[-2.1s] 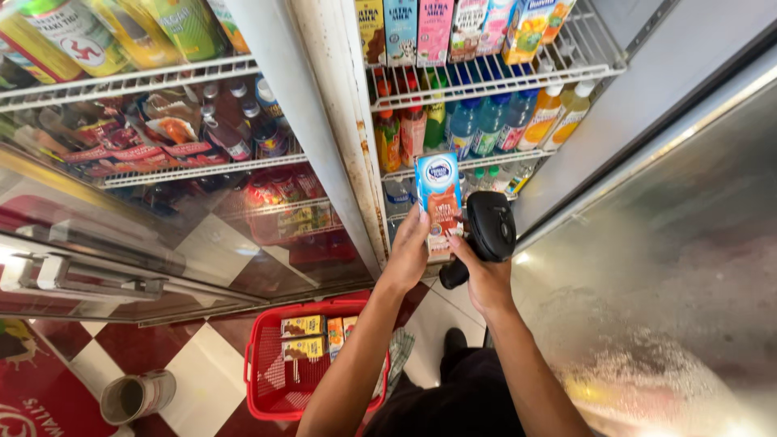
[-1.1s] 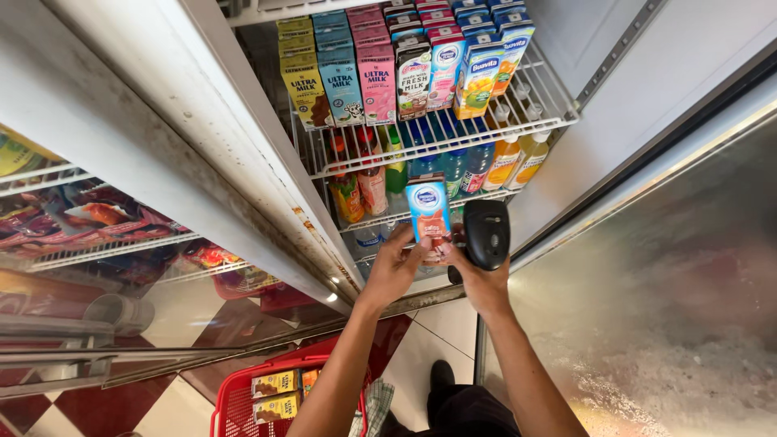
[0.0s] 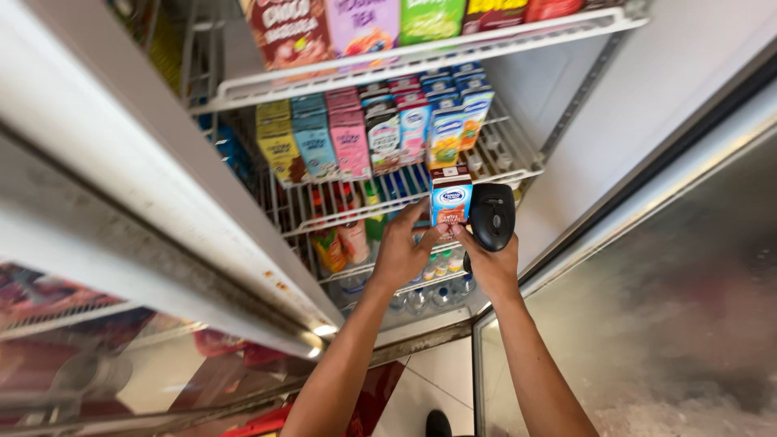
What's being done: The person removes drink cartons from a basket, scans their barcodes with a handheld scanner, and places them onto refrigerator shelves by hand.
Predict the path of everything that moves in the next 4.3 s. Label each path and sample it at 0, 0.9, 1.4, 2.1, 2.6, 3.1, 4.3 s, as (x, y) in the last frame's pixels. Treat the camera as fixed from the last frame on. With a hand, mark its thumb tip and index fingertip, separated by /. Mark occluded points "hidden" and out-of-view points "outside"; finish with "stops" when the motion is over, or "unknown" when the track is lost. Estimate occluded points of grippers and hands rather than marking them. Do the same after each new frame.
black handheld barcode scanner: (492, 217) (542, 148) (541, 184) (367, 434) outside outside (343, 430)
blue and brown Frisian Flag chocolate milk carton: (450, 203) (511, 124) (537, 127) stops
Buavita orange juice carton: outside outside outside outside outside (301, 435) outside
left hand: (443, 227)/(435, 194) (501, 150)/(496, 124) (498, 183)/(496, 167) outside outside outside outside
right hand: (456, 227)/(463, 216) (514, 150)/(517, 147) (509, 187)/(517, 178) outside outside outside outside

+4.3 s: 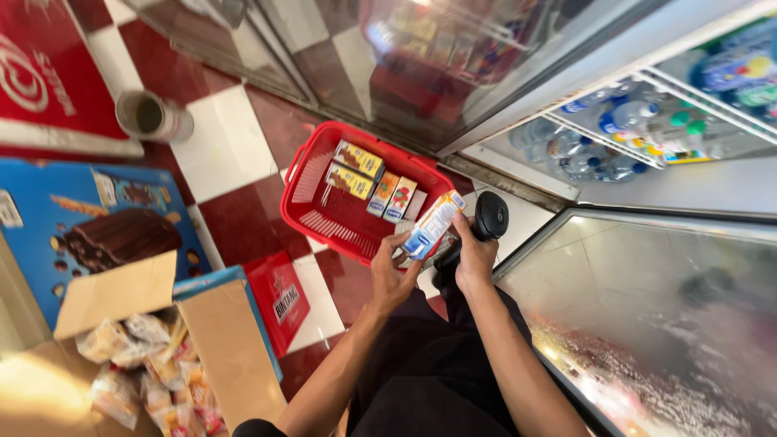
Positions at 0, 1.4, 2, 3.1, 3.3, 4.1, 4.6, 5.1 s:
black handheld barcode scanner: (488, 220) (659, 317) (617, 337) (773, 334) outside outside outside outside
Buavita orange juice carton: (433, 226) (596, 356) (623, 318) (776, 274) outside outside outside outside
left hand: (422, 256)/(405, 235) (613, 356)/(638, 310) (611, 314)/(641, 276) (767, 298)/outside outside outside outside outside
right hand: (458, 218)/(463, 222) (614, 317)/(623, 302) (577, 343)/(575, 338) (765, 330)/(750, 295) (753, 311)/outside outside outside outside

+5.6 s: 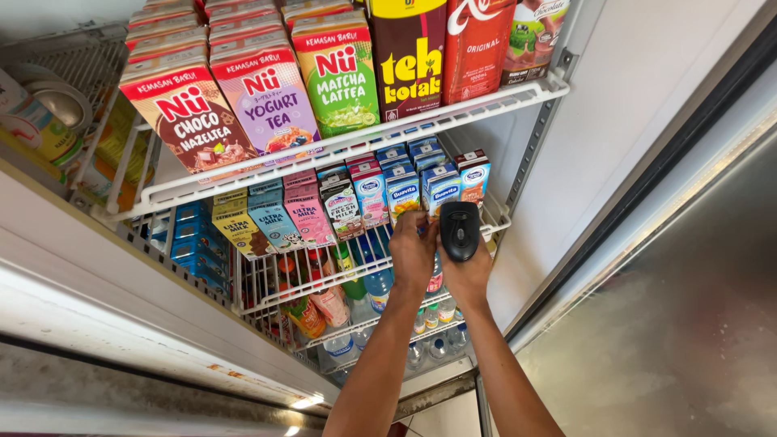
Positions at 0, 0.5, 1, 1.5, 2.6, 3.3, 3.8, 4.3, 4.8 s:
black handheld barcode scanner: (459, 231) (465, 233) outside outside outside outside outside outside outside
Buavita orange juice carton: (442, 189) (467, 182) stops
left hand: (435, 221)/(423, 215) (435, 226)/(429, 219) outside outside outside outside outside outside outside
right hand: (439, 237)/(453, 226) (440, 239)/(449, 238) outside outside outside outside outside outside outside

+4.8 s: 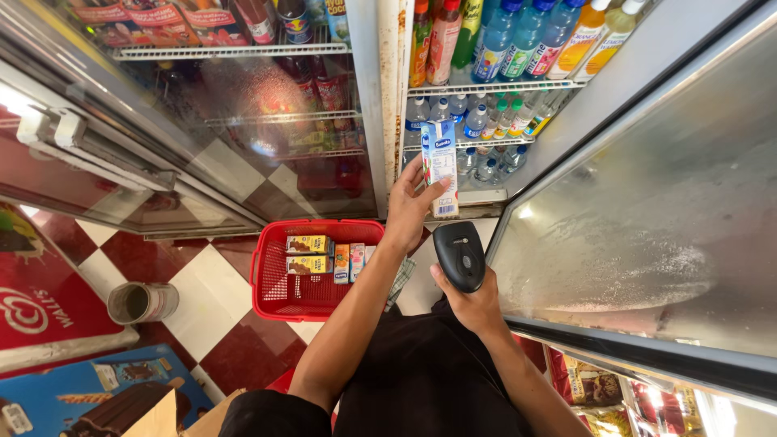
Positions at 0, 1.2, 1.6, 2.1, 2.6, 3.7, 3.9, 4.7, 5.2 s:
black handheld barcode scanner: (460, 255) (526, 162) (562, 115) (562, 66) outside outside outside outside (532, 71)
Buavita lychee juice carton: (439, 169) (470, 149) (498, 100) (512, 62) outside outside outside outside outside
left hand: (447, 183)/(436, 152) (481, 134)/(487, 127) (502, 90)/(492, 69) (521, 58)/(514, 26) outside outside outside outside (495, 63)/(495, 57)
right hand: (434, 270)/(441, 272) (484, 171)/(496, 158) (529, 115)/(544, 101) (529, 70)/(547, 54) outside outside outside outside (504, 68)/(509, 63)

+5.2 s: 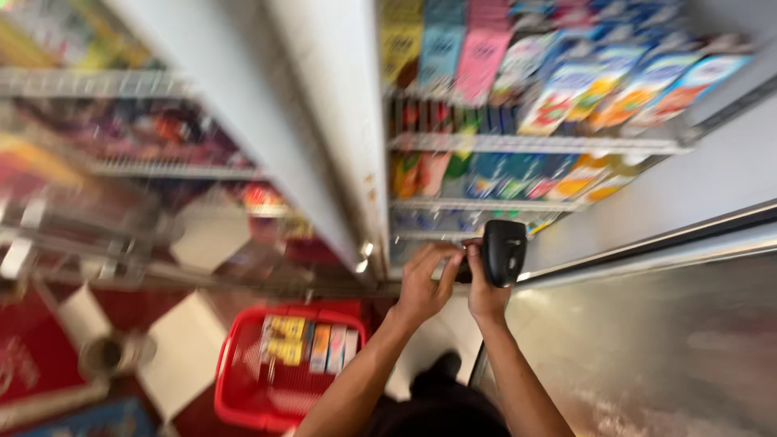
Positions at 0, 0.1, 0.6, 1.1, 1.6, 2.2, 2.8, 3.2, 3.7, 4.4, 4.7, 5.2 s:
black handheld barcode scanner: (503, 252) (456, 283) (351, 392) (352, 384) (359, 375) (364, 358) (422, 382) (437, 410) (410, 410) outside outside (472, 400)
pink Ultra Milk carton: (351, 347) (351, 347) (351, 347) (351, 347) (351, 341) (313, 382) (356, 412) (370, 401) (329, 411) (344, 363) (374, 357) (411, 336)
left hand: (456, 256)/(456, 251) (414, 309)/(413, 306) (308, 402)/(310, 414) (340, 373)/(337, 368) (359, 359)/(347, 353) (313, 400)/(313, 382) (349, 415)/(347, 398) (346, 409)/(330, 391) (350, 411)/(343, 363) (358, 369)/(347, 319) (388, 366)/(375, 311) (395, 327)/(425, 310)
right hand: (472, 244)/(480, 237) (430, 287)/(434, 279) (337, 407)/(341, 406) (338, 399)/(344, 399) (346, 390)/(349, 386) (345, 377)/(348, 359) (409, 393)/(408, 367) (405, 427)/(412, 391) (377, 422)/(388, 390) outside outside (436, 403)/(446, 380)

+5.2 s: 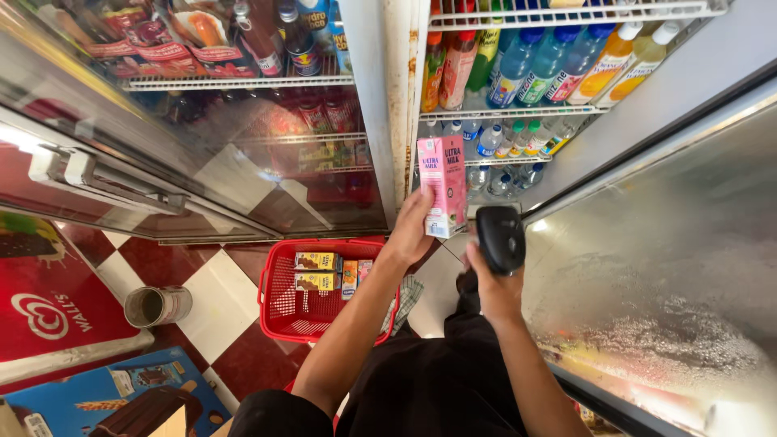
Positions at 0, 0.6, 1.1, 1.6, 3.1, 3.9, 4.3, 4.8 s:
black handheld barcode scanner: (499, 239) (534, 107) (537, 15) outside (421, 250) (379, 287) (382, 281) (386, 275)
pink Ultra Milk carton: (442, 186) (495, 73) outside outside hidden hidden hidden hidden
left hand: (426, 184)/(450, 175) (485, 100)/(475, 61) (493, 4)/outside outside (366, 281)/(372, 286) (373, 295)/(360, 301) (371, 287)/(368, 296) (351, 283)/(347, 286)
right hand: (467, 246)/(474, 229) (501, 108)/(518, 94) (502, 25)/(512, 25) (497, 14)/(510, 4) (404, 259)/(405, 255) (371, 297)/(372, 298) (371, 289)/(373, 289) (374, 284)/(375, 283)

